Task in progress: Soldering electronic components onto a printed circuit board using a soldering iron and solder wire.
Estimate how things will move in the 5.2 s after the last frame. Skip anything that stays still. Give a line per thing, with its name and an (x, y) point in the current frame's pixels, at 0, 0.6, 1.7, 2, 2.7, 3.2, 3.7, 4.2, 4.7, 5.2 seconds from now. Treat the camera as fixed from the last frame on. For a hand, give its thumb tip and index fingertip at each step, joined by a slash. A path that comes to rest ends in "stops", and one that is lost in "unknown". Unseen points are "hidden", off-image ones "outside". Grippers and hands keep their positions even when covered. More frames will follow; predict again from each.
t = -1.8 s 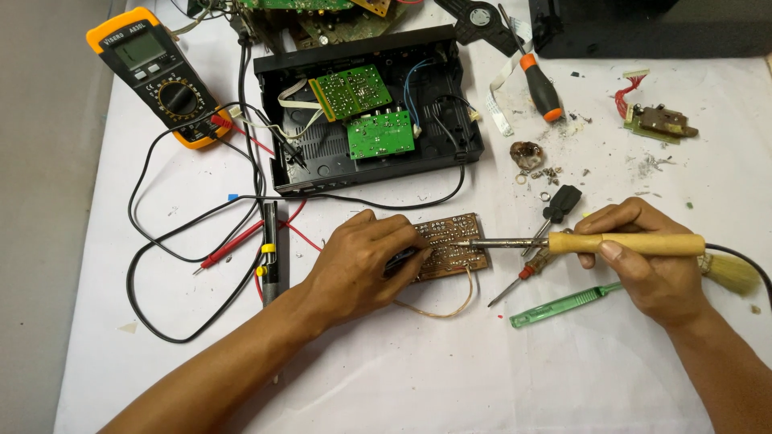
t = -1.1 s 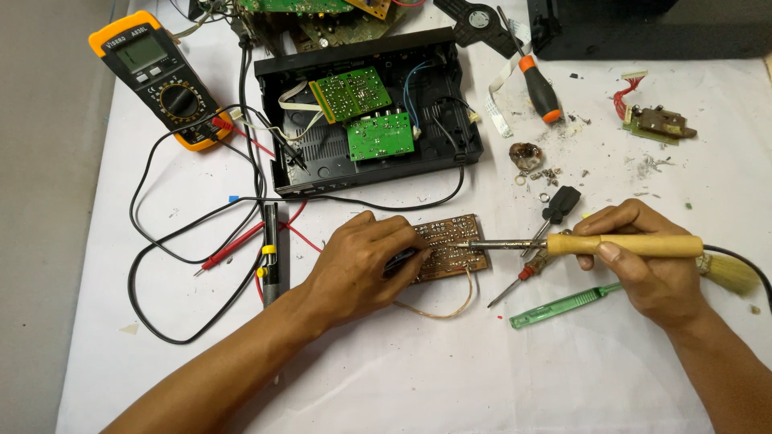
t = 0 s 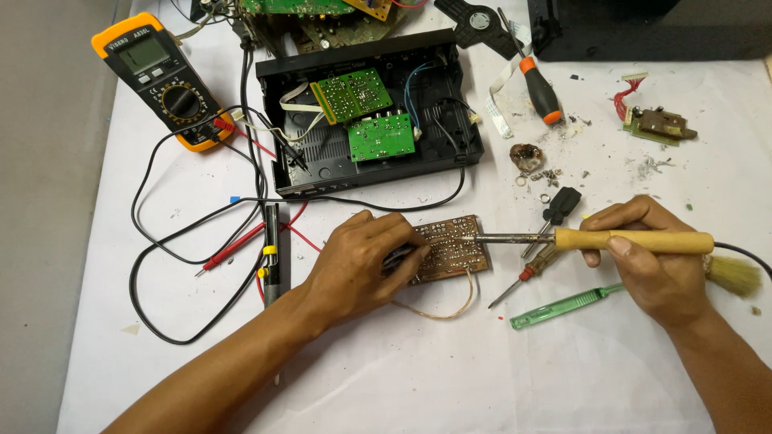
soldering iron with wooden handle: (589, 240) (583, 241) (583, 242) (585, 240) (584, 240) (630, 209) (631, 209) (624, 216) (565, 195) (566, 235)
blue and yellow solder wire spool: (396, 256) (398, 256) (399, 257) (394, 256) (395, 256) (352, 218) (335, 218) (317, 217) (337, 236) (347, 244)
brown circuit board with wire loop: (437, 251) (437, 251) (437, 251) (437, 251) (437, 251) (437, 251) (428, 248) (400, 237) stops
left hand: (425, 249)/(417, 248) (427, 246)/(418, 247) (429, 246)/(423, 245) (424, 246)/(416, 247) (424, 246)/(418, 248) (401, 228)/(377, 213) (408, 287)/(398, 242) (340, 202)/(343, 206) (358, 227)/(359, 220) (374, 236)/(368, 230)
right hand: (611, 239)/(596, 231) (605, 238)/(593, 231) (607, 238)/(595, 232) (609, 238)/(596, 232) (609, 237)/(594, 231) (678, 208)/(655, 206) (674, 210)/(649, 207) (666, 214)/(645, 212) (590, 195)/(592, 192) (589, 226)/(592, 229)

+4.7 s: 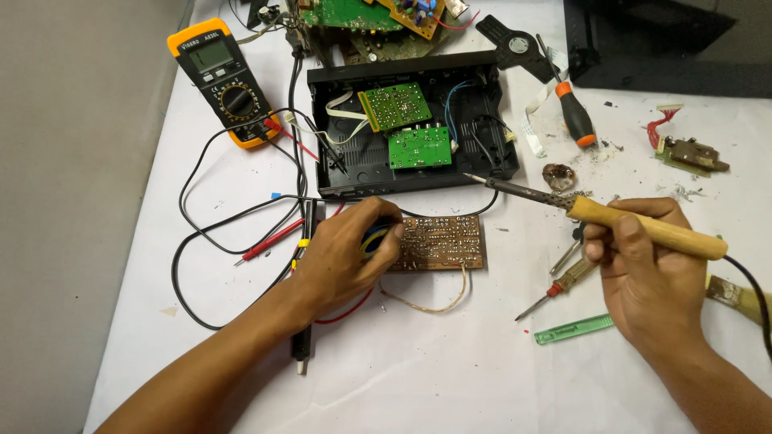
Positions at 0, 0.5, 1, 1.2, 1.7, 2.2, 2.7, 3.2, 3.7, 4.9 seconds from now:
soldering iron with wooden handle: (598, 215) (595, 255) (597, 244) (594, 251) (589, 249) (587, 251) (579, 259) (577, 261) (574, 264) (572, 268)
blue and yellow solder wire spool: (375, 236) (383, 246) (390, 251) (390, 254) (381, 257) hidden hidden hidden hidden hidden
left hand: (396, 230)/(397, 223) (410, 239)/(405, 234) (416, 243)/(407, 237) (415, 242)/(408, 238) (398, 249)/(392, 248) (392, 240)/(389, 237) (405, 252)/(393, 257) (406, 255)/(391, 258) (407, 258)/(396, 259) (408, 253)/(399, 259)
right hand: (624, 216)/(625, 213) (619, 247)/(621, 251) (616, 238)/(622, 239) (613, 244)/(619, 246) (618, 248)/(609, 243) (613, 250)/(606, 244) (598, 257)/(600, 254) (596, 255)/(594, 256) (591, 260)/(593, 259) (586, 263)/(593, 264)

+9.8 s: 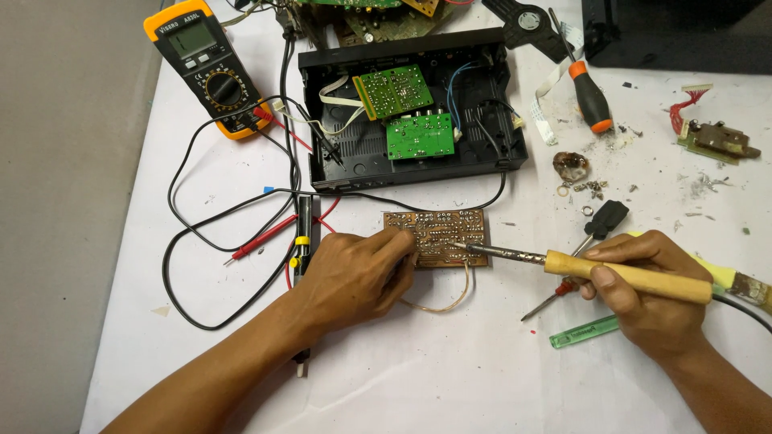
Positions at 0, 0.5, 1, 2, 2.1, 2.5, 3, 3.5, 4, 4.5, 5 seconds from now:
soldering iron with wooden handle: (581, 268) (578, 268) (578, 267) (581, 269) (580, 269) (579, 270) (584, 269) (612, 247) (634, 222) (624, 223) (619, 226)
blue and yellow solder wire spool: hidden hidden hidden hidden hidden hidden hidden (376, 253) (355, 250) (353, 250) (353, 244)
left hand: (406, 259)/(400, 258) (407, 256)/(399, 256) (408, 255)/(398, 257) (407, 261)/(399, 259) (406, 265)/(401, 259) (406, 264)/(399, 258) (408, 261)/(400, 257) (399, 242)/(390, 244) (382, 241)/(374, 238) (378, 242)/(377, 235) (382, 244)/(378, 230)
right hand: (597, 265)/(605, 264) (594, 267)/(603, 261) (593, 268)/(604, 263) (598, 266)/(606, 263) (597, 268)/(604, 264) (594, 269)/(603, 265) (601, 266)/(609, 264) (642, 242)/(632, 238) (676, 211)/(661, 225) (663, 219)/(652, 223) (656, 223)/(646, 226)

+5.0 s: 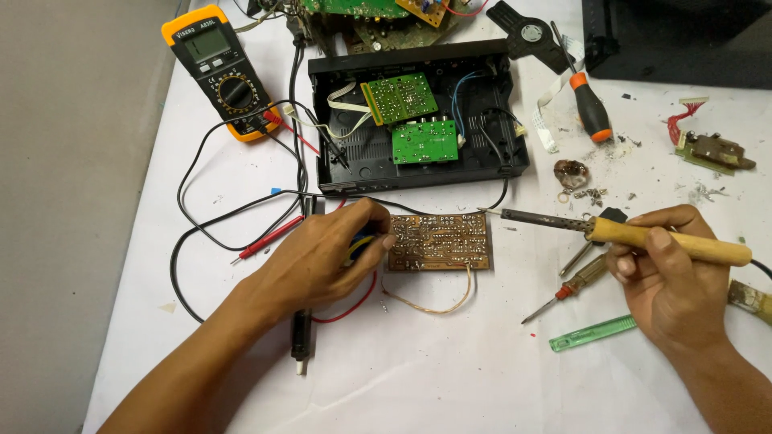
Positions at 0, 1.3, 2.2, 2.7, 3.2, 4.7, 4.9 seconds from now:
soldering iron with wooden handle: (619, 233) (561, 283) (550, 289) (550, 290) (548, 290) (571, 279) (571, 279)
blue and yellow solder wire spool: (359, 245) (362, 271) (367, 275) (368, 275) (368, 274) (359, 270) (359, 270)
left hand: (387, 245)/(384, 231) (380, 260)/(370, 260) (383, 264)/(373, 266) (384, 263)/(373, 264) (384, 264)/(374, 265) (379, 265)/(371, 258) (380, 265)/(369, 259)
right hand: (655, 230)/(644, 233) (581, 292)/(588, 272) (570, 296)/(576, 281) (568, 297)/(577, 280) (567, 300)/(574, 283) (592, 281)/(600, 268) (594, 280)/(602, 269)

